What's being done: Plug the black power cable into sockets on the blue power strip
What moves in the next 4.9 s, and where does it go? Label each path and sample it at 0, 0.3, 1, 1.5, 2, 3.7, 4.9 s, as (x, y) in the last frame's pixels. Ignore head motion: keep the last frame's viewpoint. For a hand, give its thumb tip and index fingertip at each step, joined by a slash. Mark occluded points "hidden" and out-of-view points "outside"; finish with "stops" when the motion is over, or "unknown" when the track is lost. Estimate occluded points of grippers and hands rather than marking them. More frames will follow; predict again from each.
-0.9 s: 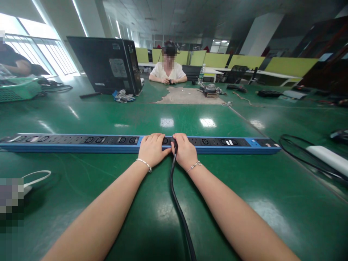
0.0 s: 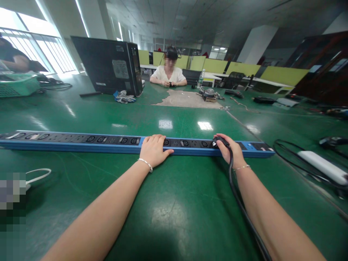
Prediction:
black power cable: (235, 192) (230, 193) (222, 196) (223, 199) (225, 202) (260, 209) (271, 207)
right hand: (217, 141)/(215, 135) (216, 143)/(214, 136) (214, 147)/(211, 138) (214, 145)/(211, 138) (213, 144)/(214, 137) (242, 145)/(242, 141) (257, 143)/(255, 142)

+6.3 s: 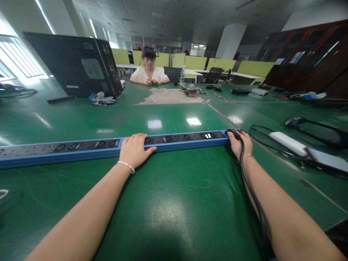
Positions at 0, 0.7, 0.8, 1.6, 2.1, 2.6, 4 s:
black power cable: (250, 187) (255, 182) (248, 182) (241, 186) (241, 187) (239, 185) (214, 184)
right hand: (229, 133)/(231, 130) (243, 126)/(239, 126) (234, 127)/(232, 127) (223, 133)/(223, 131) (223, 134)/(224, 131) (224, 133)/(223, 131) (197, 132)/(197, 129)

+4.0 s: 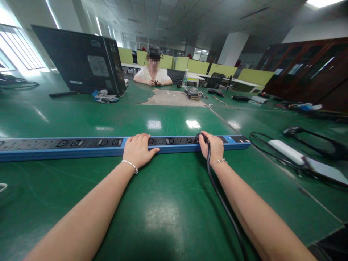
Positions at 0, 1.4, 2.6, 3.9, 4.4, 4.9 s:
black power cable: (215, 188) (211, 191) (182, 190) (169, 196) (166, 194) (166, 193)
left hand: (158, 148)/(151, 137) (158, 148)/(150, 137) (158, 148)/(151, 137) (158, 147)/(162, 133) (162, 145)/(164, 137) (162, 142)/(162, 141)
right hand: (200, 136)/(200, 133) (200, 141)/(201, 135) (163, 136)/(163, 136) (163, 144)/(163, 135) (166, 150)/(163, 137) (167, 149)/(163, 138)

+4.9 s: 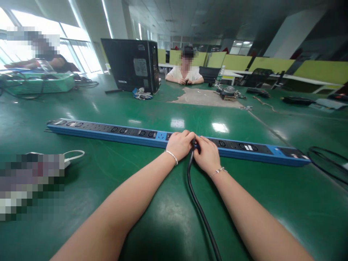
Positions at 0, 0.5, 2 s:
black power cable: (192, 191) (194, 191) (145, 194)
left hand: (193, 141)/(193, 140) (194, 139)/(193, 138) (161, 132)/(161, 128)

